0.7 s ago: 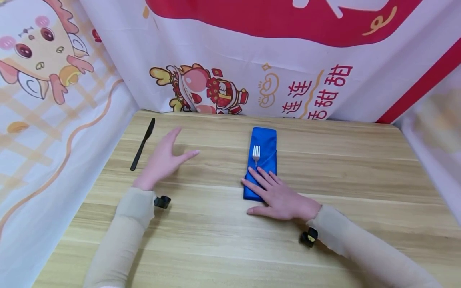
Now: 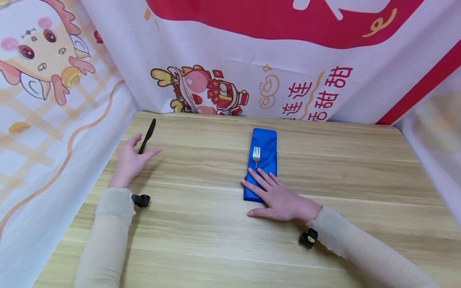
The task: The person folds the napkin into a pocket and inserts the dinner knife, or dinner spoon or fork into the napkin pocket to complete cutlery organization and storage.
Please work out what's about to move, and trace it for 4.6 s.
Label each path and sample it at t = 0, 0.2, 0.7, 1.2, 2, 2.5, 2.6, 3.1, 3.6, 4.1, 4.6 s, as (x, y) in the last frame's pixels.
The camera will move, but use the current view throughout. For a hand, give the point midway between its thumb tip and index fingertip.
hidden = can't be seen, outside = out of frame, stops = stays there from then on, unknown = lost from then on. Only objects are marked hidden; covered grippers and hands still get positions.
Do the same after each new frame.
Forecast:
dark dinner knife: (144, 144) (144, 144) (144, 144) (149, 145) (163, 131) (195, 125) (201, 125) (235, 134) (263, 144) (281, 134) (296, 118)
left hand: (147, 140) (142, 145) (138, 151) (143, 155) (157, 144) (189, 141) (195, 143) (228, 153) (253, 162) (265, 170) (269, 194)

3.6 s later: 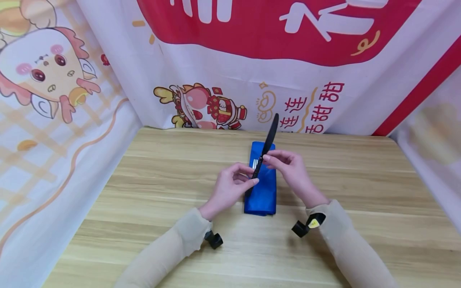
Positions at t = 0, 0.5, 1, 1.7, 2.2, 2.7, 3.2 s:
dark dinner knife: (262, 157) (279, 147) (292, 131) (275, 136) (269, 156) (264, 167) (263, 168)
left hand: (253, 175) (264, 182) (270, 207) (270, 218) unknown
right hand: (261, 154) (277, 146) (289, 131) (272, 134) (265, 154) (263, 161) (262, 158)

